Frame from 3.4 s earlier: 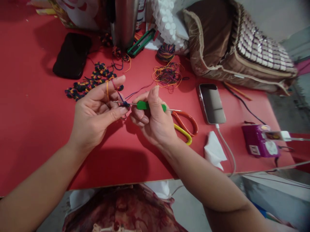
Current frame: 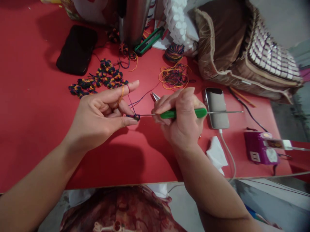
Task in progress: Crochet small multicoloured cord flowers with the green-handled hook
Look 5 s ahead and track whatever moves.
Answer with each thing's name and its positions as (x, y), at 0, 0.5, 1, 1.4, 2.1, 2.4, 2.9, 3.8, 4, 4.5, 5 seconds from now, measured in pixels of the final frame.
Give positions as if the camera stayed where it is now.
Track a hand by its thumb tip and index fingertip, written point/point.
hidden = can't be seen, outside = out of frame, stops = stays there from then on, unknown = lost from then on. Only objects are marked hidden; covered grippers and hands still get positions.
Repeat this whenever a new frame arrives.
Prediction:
green-handled crochet hook: (183, 114) (182, 117) (167, 135) (173, 122) (167, 107) (163, 109) (162, 110) (165, 110) (163, 108) (163, 109) (163, 116)
small unfinished multicoloured cord flower: (136, 117) (134, 116) (133, 110) (133, 110) (132, 108) (131, 106) (129, 106) (130, 107) (131, 106) stops
left hand: (141, 120)/(141, 83) (135, 116)/(142, 88) (140, 113)/(134, 83) (138, 113)/(135, 84) (138, 111)/(132, 79) (139, 109)/(130, 77) (140, 107)/(128, 74) (146, 109)/(131, 68) (142, 108)/(126, 67) (139, 111)/(118, 53) (138, 109)/(111, 59)
right hand: (201, 89)/(158, 114) (176, 94)/(152, 116) (149, 116)/(139, 122) (169, 103)/(146, 114) (178, 74)/(150, 105) (178, 81)/(141, 103) (156, 90)/(138, 107) (172, 81)/(141, 109) (173, 77)/(141, 104) (161, 82)/(140, 105) (158, 99)/(140, 101)

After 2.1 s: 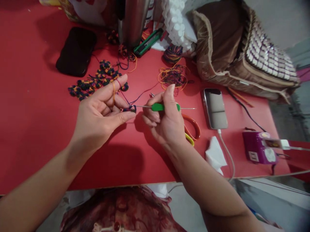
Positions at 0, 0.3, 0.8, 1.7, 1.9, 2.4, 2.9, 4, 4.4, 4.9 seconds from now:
green-handled crochet hook: (165, 108) (162, 110) (160, 111) (164, 111) (162, 109) (161, 110) (162, 117) (162, 120) (163, 120) (170, 113)
left hand: (137, 112)/(131, 81) (138, 110)/(129, 78) (139, 108)/(127, 75) (145, 110)/(129, 70) (141, 109)/(125, 69) (138, 112)/(117, 55) (137, 110)/(109, 61) (137, 110)/(112, 65) (135, 110)/(118, 64) (137, 113)/(117, 64)
right hand: (176, 76)/(149, 106) (176, 82)/(139, 104) (154, 91)/(137, 108) (170, 83)/(140, 110) (171, 78)/(140, 106) (159, 84)/(139, 106) (156, 100)/(139, 102) (155, 104)/(137, 105) (159, 102)/(138, 106) (184, 81)/(145, 109)

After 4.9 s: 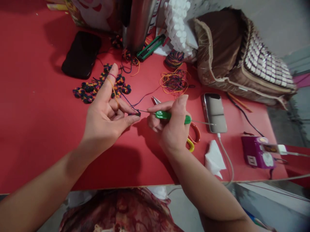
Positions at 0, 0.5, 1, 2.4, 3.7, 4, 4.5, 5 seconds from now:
green-handled crochet hook: (172, 117) (173, 114) (170, 115) (169, 115) (163, 115) (166, 113) (166, 120) (168, 124)
small unfinished multicoloured cord flower: (137, 114) (140, 113) (137, 113) (135, 114) (135, 104) (134, 106) (136, 109) (139, 119)
left hand: (140, 116)/(122, 68) (140, 114)/(142, 85) (139, 107)/(135, 83) (135, 105)/(125, 82) (142, 114)/(134, 81) (140, 111)/(133, 80) (141, 109)/(126, 73) (146, 121)/(133, 78)
right hand: (187, 88)/(148, 113) (189, 84)/(151, 109) (188, 86)/(147, 112) (179, 86)/(146, 110) (154, 96)/(145, 102) (156, 96)/(145, 100) (153, 104)/(145, 103) (157, 110)/(140, 114)

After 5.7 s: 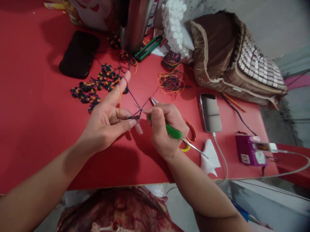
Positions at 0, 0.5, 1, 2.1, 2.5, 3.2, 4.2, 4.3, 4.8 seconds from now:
green-handled crochet hook: (164, 126) (167, 121) (165, 123) (169, 118) (174, 119) (173, 123) (146, 138) (148, 140) (172, 125)
small unfinished multicoloured cord flower: (135, 118) (135, 119) (135, 121) (137, 122) (135, 119) (134, 117) (132, 109) (131, 109) (131, 115)
left hand: (147, 121)/(132, 76) (142, 119)/(135, 77) (141, 125)/(143, 84) (140, 123)/(141, 85) (136, 122)/(142, 84) (134, 118)/(135, 79) (136, 111)/(128, 64) (135, 110)/(129, 62) (134, 116)/(139, 75)
right hand: (149, 111)/(141, 115) (154, 108)/(140, 110) (156, 115)/(139, 117) (169, 97)/(141, 124) (167, 97)/(148, 122) (162, 104)/(143, 121) (118, 136)/(125, 125) (118, 135)/(127, 127) (138, 114)/(143, 122)

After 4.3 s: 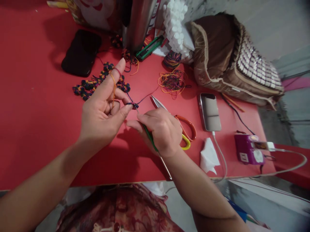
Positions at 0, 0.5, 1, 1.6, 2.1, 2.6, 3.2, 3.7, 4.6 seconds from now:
green-handled crochet hook: (150, 137) (174, 121) (174, 113) (168, 111) (163, 111) (161, 110) (154, 124) (171, 119) (161, 112)
small unfinished multicoloured cord flower: (134, 106) (133, 112) (134, 118) (139, 106) (136, 104) (133, 103) (135, 109) (132, 113) (132, 105)
left hand: (137, 107)/(134, 59) (136, 114)/(142, 73) (133, 119)/(141, 75) (140, 111)/(138, 84) (141, 109)/(136, 80) (139, 106)/(131, 78) (141, 114)/(136, 80) (138, 115)/(139, 85) (142, 112)/(136, 82)
right hand: (121, 132)/(129, 124) (141, 111)/(145, 118) (156, 101)/(160, 115) (161, 91)/(156, 107) (152, 94)/(150, 107) (152, 100)/(146, 104) (136, 121)/(136, 108) (153, 111)/(146, 110) (150, 102)/(145, 102)

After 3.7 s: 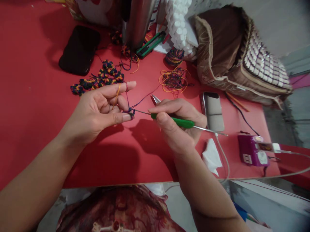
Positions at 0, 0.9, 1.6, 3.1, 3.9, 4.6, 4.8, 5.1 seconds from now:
green-handled crochet hook: (172, 121) (162, 113) (162, 114) (162, 135) (156, 139) (174, 112) (171, 114) (161, 110)
small unfinished multicoloured cord flower: (131, 113) (132, 105) (134, 111) (133, 111) (133, 108) (137, 118) (143, 118) (138, 109)
left hand: (138, 116)/(138, 85) (142, 112)/(136, 81) (139, 118)/(139, 88) (142, 115)/(135, 94) (136, 107)/(139, 88) (140, 117)/(146, 101) (146, 118)/(144, 94) (141, 111)/(138, 87)
right hand: (154, 112)/(146, 111) (150, 103)/(145, 103) (159, 100)/(144, 107) (136, 121)/(136, 124) (133, 122)/(135, 120) (171, 84)/(152, 112) (175, 82)/(152, 113) (170, 76)/(152, 109)

